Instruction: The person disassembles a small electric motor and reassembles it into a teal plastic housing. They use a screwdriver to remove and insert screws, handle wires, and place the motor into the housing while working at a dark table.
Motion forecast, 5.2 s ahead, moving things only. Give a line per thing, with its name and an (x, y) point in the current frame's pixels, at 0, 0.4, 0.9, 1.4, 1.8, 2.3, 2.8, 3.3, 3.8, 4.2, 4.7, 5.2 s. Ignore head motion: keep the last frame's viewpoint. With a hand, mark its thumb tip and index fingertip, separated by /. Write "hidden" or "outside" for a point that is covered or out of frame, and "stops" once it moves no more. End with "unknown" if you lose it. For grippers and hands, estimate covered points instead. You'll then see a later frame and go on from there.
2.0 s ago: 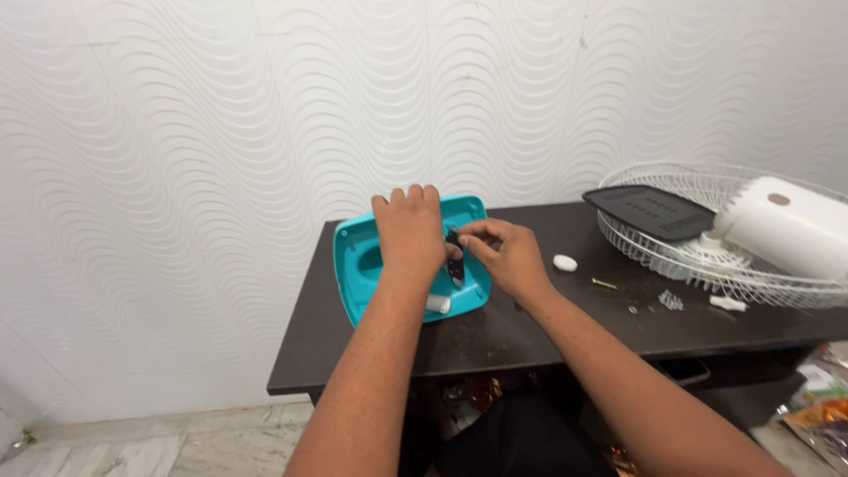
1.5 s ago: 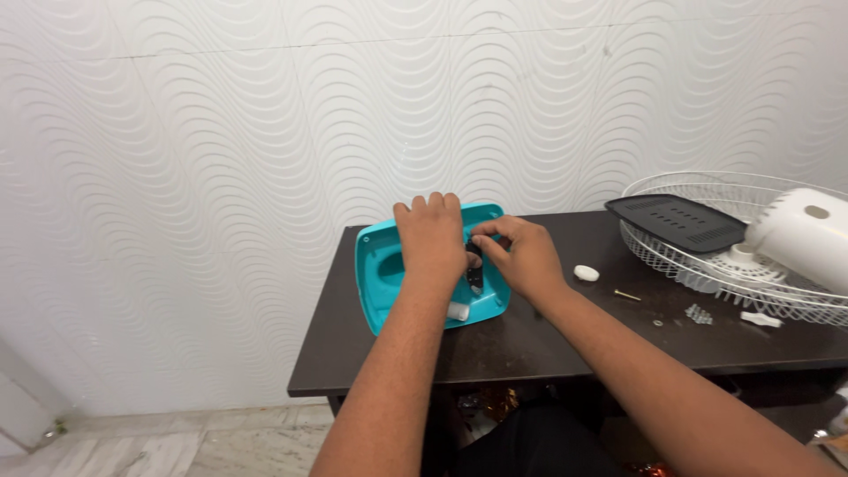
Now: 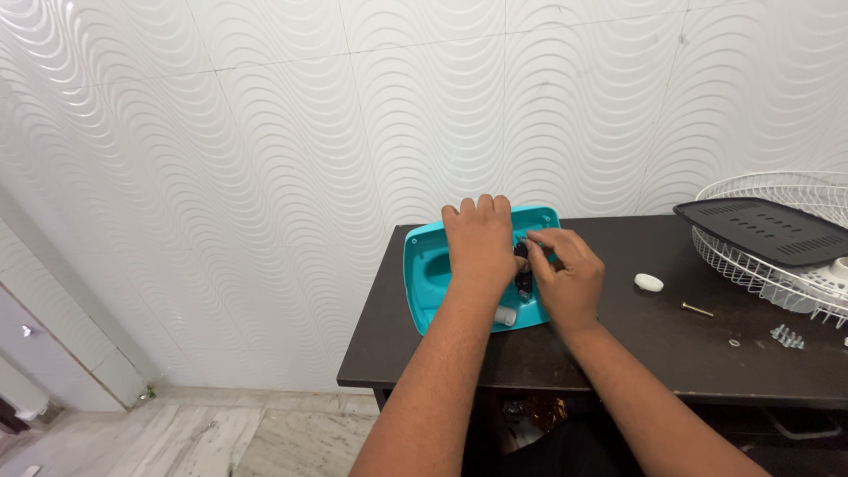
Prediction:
right hand: (530, 240)/(531, 231) (530, 242)/(530, 230) (529, 245)/(529, 238) (527, 246)/(534, 245) (526, 247)/(536, 242) (533, 250)/(532, 241) (532, 250)/(530, 241) (528, 250)/(533, 241) (530, 243)/(536, 244) (536, 249)/(533, 239) (531, 246)/(538, 250) (531, 246)/(539, 249)

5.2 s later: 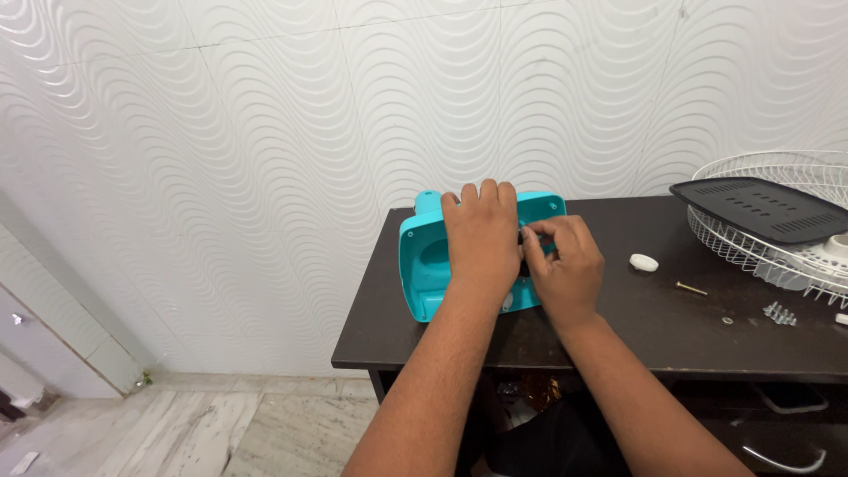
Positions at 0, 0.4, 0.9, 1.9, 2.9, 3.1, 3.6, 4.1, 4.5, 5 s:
left hand: (516, 237)/(504, 206) (518, 237)/(504, 203) (517, 242)/(501, 202) (514, 236)/(504, 207) (516, 237)/(501, 203) (523, 243)/(506, 205) (525, 256)/(496, 214) stops
right hand: (527, 228)/(534, 230) (529, 231)/(533, 228) (529, 231)/(529, 224) (526, 222)/(535, 229) (525, 223)/(529, 226) (532, 223)/(532, 229) (801, 318)/(800, 310) (807, 335)/(807, 314) (804, 331)/(804, 313) (808, 331)/(815, 311)

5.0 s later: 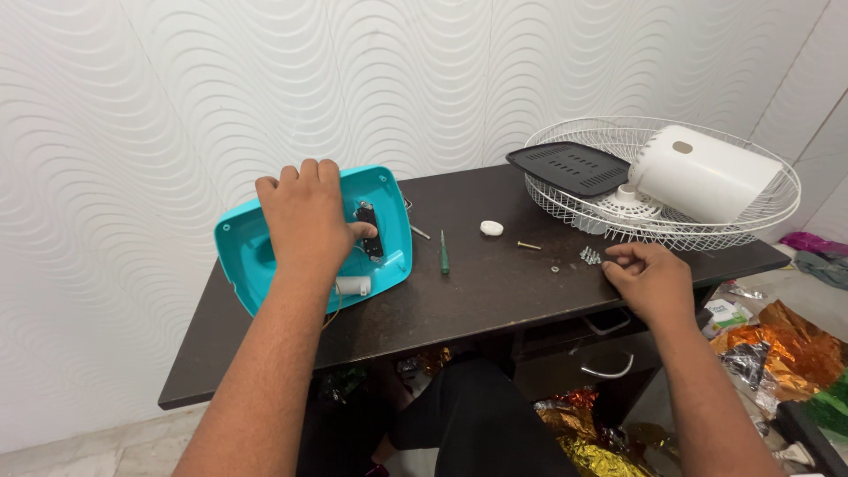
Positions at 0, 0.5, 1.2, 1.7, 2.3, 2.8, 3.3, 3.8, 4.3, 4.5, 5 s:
small silver screw: hidden (599, 257) (597, 257) (596, 258) (514, 265) (381, 262) (379, 262) (381, 270) (379, 288) stops
right hand: (607, 268)/(611, 250) (602, 261)/(608, 254) (602, 257)/(609, 257) (600, 257)/(606, 259) (518, 264)/(524, 266) (386, 263)/(388, 254) (382, 267)/(384, 262) (388, 280)/(384, 275) (381, 296)/(377, 283) (382, 298)/(377, 277) (384, 295)/(384, 280)

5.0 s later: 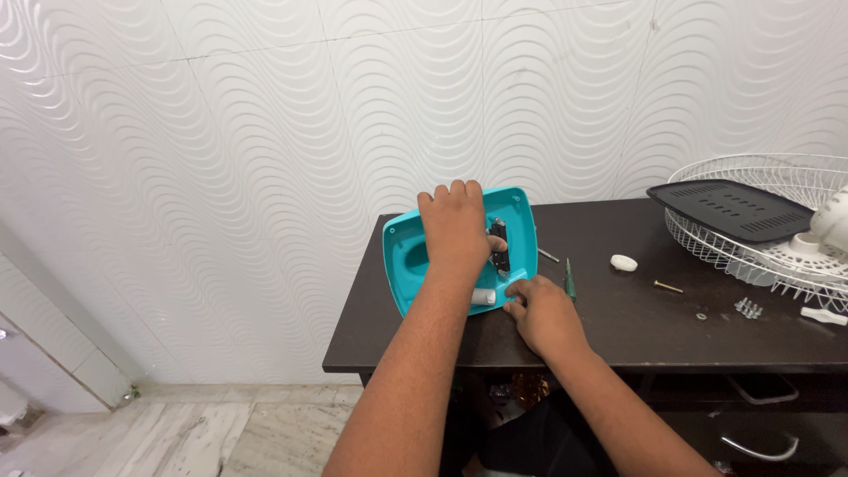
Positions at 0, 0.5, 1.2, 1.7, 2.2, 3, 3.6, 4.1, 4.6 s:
small silver screw: (507, 299) (511, 301) (514, 298) (516, 296) (509, 281) (504, 273) stops
right hand: (507, 309)/(508, 294) (511, 303)/(515, 296) (516, 299)/(517, 294) (518, 296)/(518, 293) (512, 286)/(515, 279) (508, 281)/(511, 272) stops

